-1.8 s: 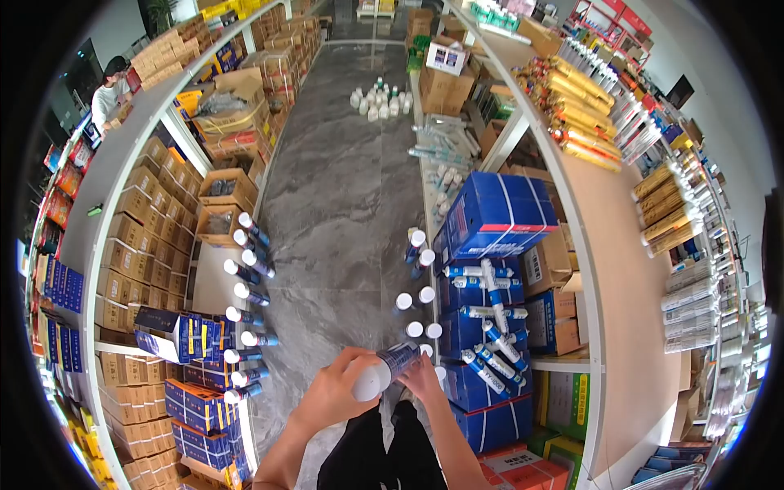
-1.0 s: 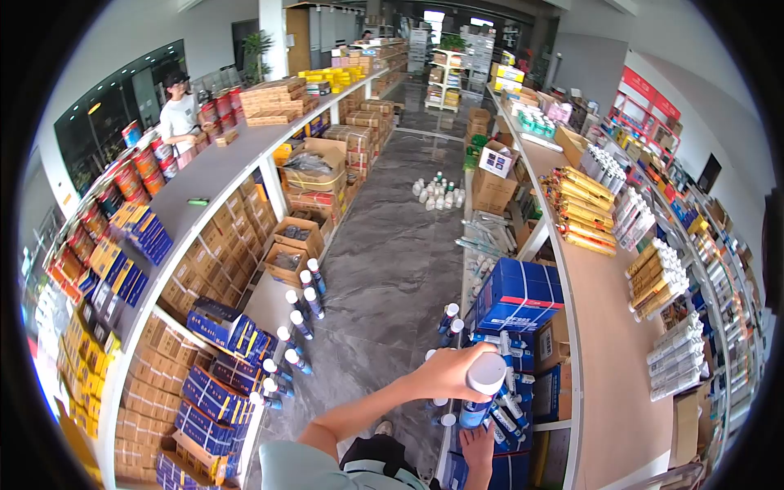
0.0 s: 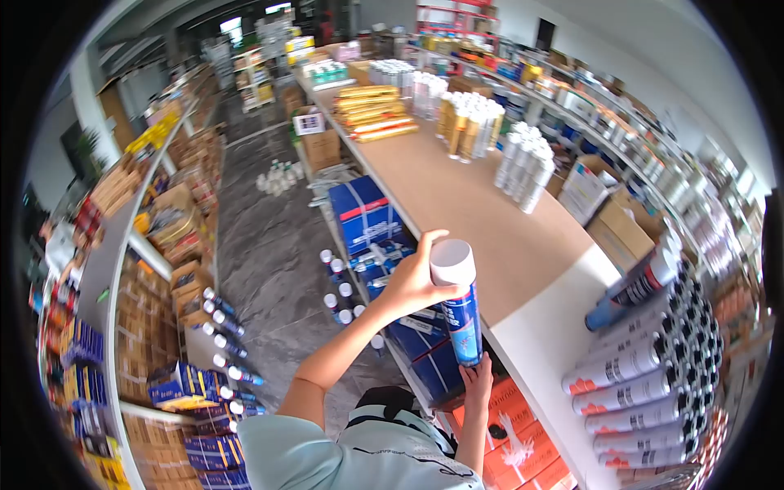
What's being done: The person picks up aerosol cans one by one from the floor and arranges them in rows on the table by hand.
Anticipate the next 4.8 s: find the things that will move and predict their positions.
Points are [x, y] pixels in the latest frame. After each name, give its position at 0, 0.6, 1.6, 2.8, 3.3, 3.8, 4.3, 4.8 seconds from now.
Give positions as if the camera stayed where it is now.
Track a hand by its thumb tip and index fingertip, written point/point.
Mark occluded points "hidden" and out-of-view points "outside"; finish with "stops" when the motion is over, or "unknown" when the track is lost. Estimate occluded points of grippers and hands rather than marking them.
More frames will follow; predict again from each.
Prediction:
blue aerosol can with white cap: [459, 306] [554, 315] [596, 313] [612, 311] [608, 309] [615, 311] [617, 311] [621, 309]
left hand: [465, 289]/[442, 235] [559, 329]/[574, 286] [595, 331]/[604, 307] [587, 338]/[600, 302] [567, 345]/[582, 317] [573, 344]/[584, 316] [576, 345]/[587, 316] [581, 343]/[590, 318]
right hand: [487, 356]/[478, 352] [538, 377]/[530, 368] [561, 361]/[548, 354] [569, 348]/[564, 342] [572, 352]/[560, 336] [579, 359]/[568, 342] [578, 359]/[569, 342] [581, 358]/[576, 340]

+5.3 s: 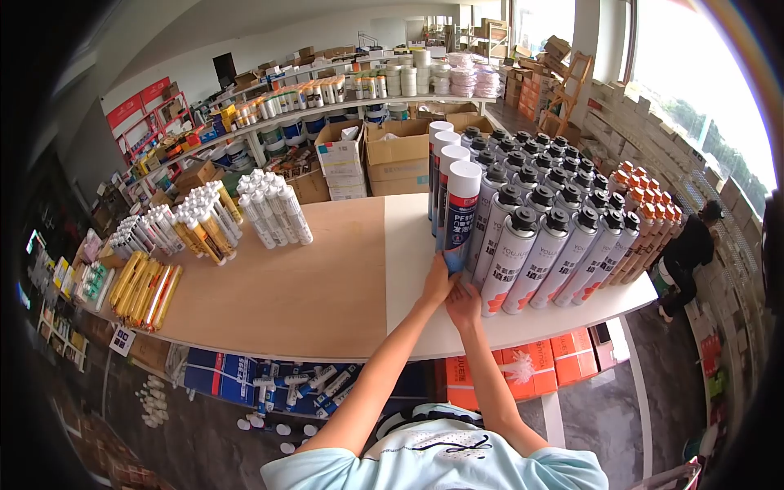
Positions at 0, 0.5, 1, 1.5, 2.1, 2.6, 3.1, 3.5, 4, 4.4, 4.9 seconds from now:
left hand: [460, 272]/[442, 251] [454, 276]/[440, 255] [409, 327]/[398, 303] [354, 409]/[331, 397] [295, 480]/[274, 471] outside/[268, 484] [303, 484]/[290, 480] [334, 458]/[319, 453] [349, 437]/[337, 424] [352, 434]/[344, 424] [351, 447]/[338, 442]
right hand: [469, 283]/[455, 278] [461, 290]/[452, 284] [438, 307]/[434, 298] [373, 371]/[366, 356] [293, 446]/[286, 436] [301, 465]/[296, 455] [324, 453]/[318, 445] [349, 450]/[344, 444] [369, 438]/[369, 436] [370, 440]/[370, 439] [384, 444]/[385, 444]

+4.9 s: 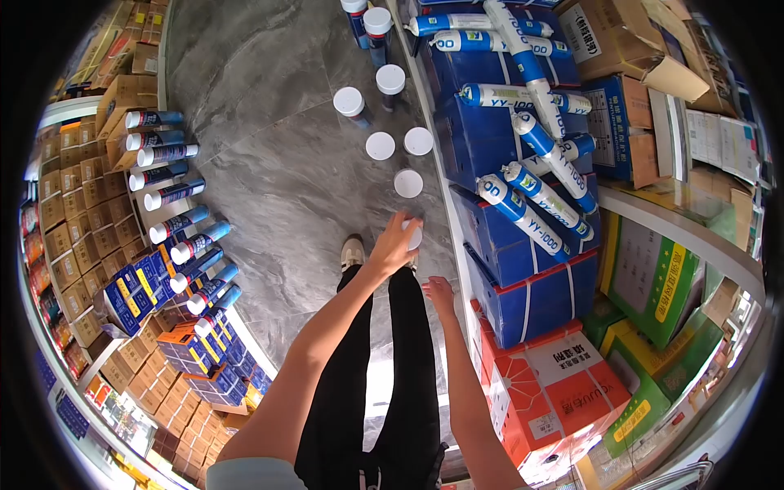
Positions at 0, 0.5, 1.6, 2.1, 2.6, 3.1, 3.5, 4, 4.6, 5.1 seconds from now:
blue aerosol can with white cap: [412, 235] [381, 313] hidden hidden hidden hidden hidden hidden hidden hidden
left hand: [416, 250]/[420, 224] [370, 354]/[358, 325] unknown
right hand: [428, 280]/[427, 278] [444, 279]/[442, 277] outside outside outside outside outside outside/[641, 488] outside/[651, 488] outside

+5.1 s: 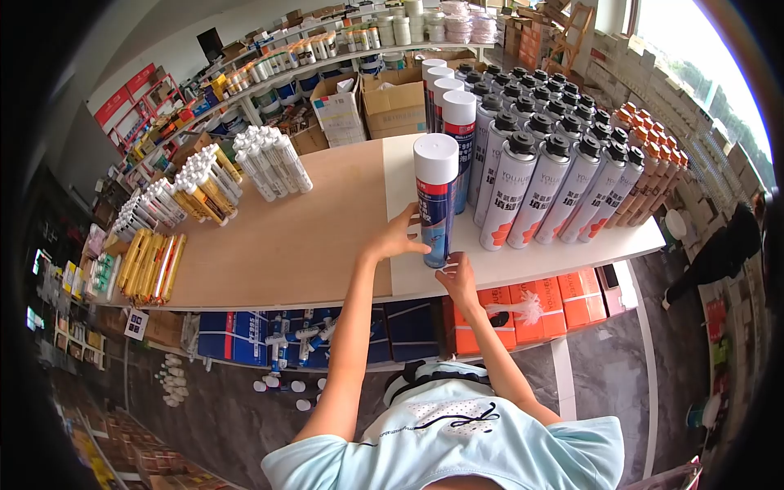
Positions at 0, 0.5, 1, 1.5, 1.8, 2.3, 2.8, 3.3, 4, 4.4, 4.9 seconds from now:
blue aerosol can with white cap: [435, 205] [443, 202] [450, 201] [453, 192] [456, 183] [463, 177] [463, 171] [462, 174] [471, 180] stops
left hand: [429, 252]/[423, 204] [444, 253]/[432, 224] [453, 255]/[433, 233] [462, 247]/[444, 228] [466, 239]/[448, 217] [471, 232]/[450, 212] [473, 227]/[451, 210] [471, 230]/[444, 209] [413, 304]/[399, 295] [334, 397]/[318, 392] [303, 448]/[291, 446]
right hand: [436, 275]/[451, 256] [441, 267]/[457, 251] [446, 264]/[461, 249] [457, 256]/[466, 242] [459, 256]/[469, 241] [464, 251]/[465, 237] [464, 253]/[464, 236] [462, 253]/[460, 239] [423, 291]/[418, 270] [346, 373]/[330, 354] [309, 439]/[292, 426]

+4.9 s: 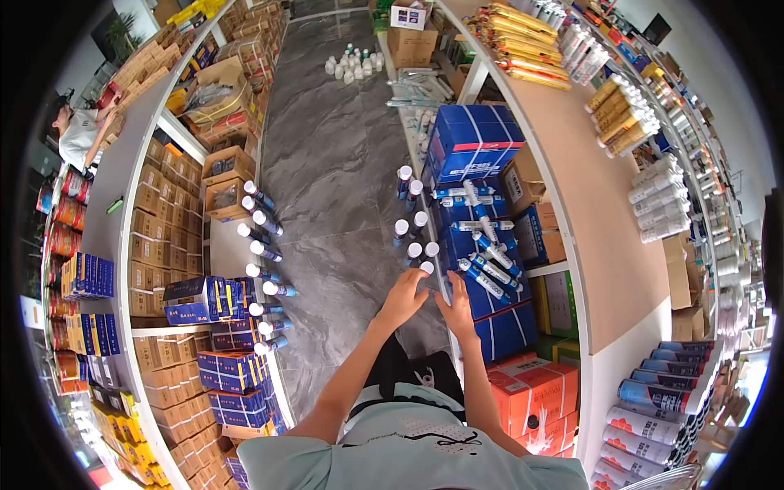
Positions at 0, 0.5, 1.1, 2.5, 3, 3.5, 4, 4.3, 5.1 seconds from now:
blue aerosol can with white cap: [426, 268] [426, 268] [426, 268] [428, 285] [441, 276] [465, 267] [489, 279] [544, 297] [624, 356]
left hand: [427, 291]/[427, 276] [419, 282]/[419, 270] [417, 284]/[420, 270] [429, 279]/[429, 255] [451, 273]/[440, 241] [483, 285]/[475, 229] [497, 320]/[521, 248] [565, 316]/[585, 259] [656, 346]/[656, 331]
right hand: [438, 295]/[451, 272] [426, 287]/[433, 273] [427, 288]/[426, 286] [431, 294]/[428, 295] [442, 278]/[429, 272] [480, 299]/[461, 291] [507, 316]/[493, 314] [555, 346]/[540, 358] [616, 408]/[608, 390]

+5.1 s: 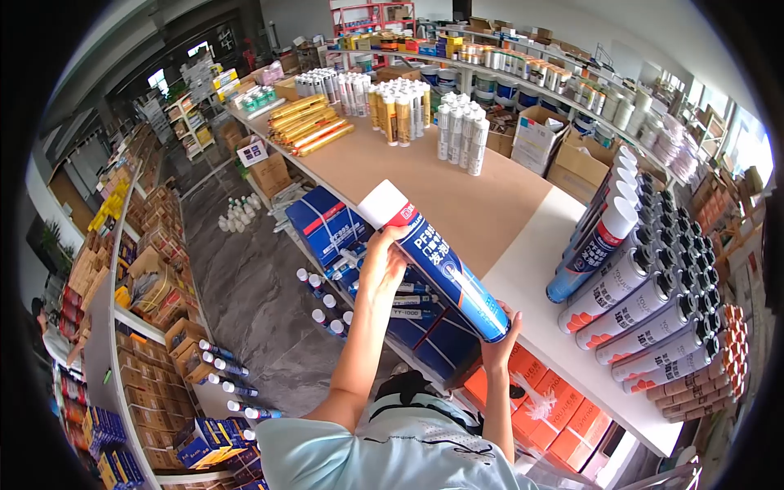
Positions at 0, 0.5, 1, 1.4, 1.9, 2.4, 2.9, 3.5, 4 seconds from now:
blue aerosol can with white cap: [439, 263] [456, 249] [444, 226] [462, 220] [476, 203] [508, 244] [552, 259] [573, 276] [573, 274]
left hand: [403, 225]/[409, 217] [430, 219]/[438, 202] [407, 228]/[472, 217] [433, 218]/[479, 204] [485, 204]/[472, 188] [493, 189]/[519, 209] [560, 263]/[560, 245] [582, 288]/[577, 256] [580, 291]/[570, 255]
right hand: [521, 312]/[496, 305] [500, 296]/[486, 296] [453, 283]/[428, 294] [459, 276]/[429, 277] [445, 289]/[474, 268] [458, 318]/[463, 302] [502, 319]/[522, 311] [522, 322]/[540, 323] [523, 316]/[540, 324]

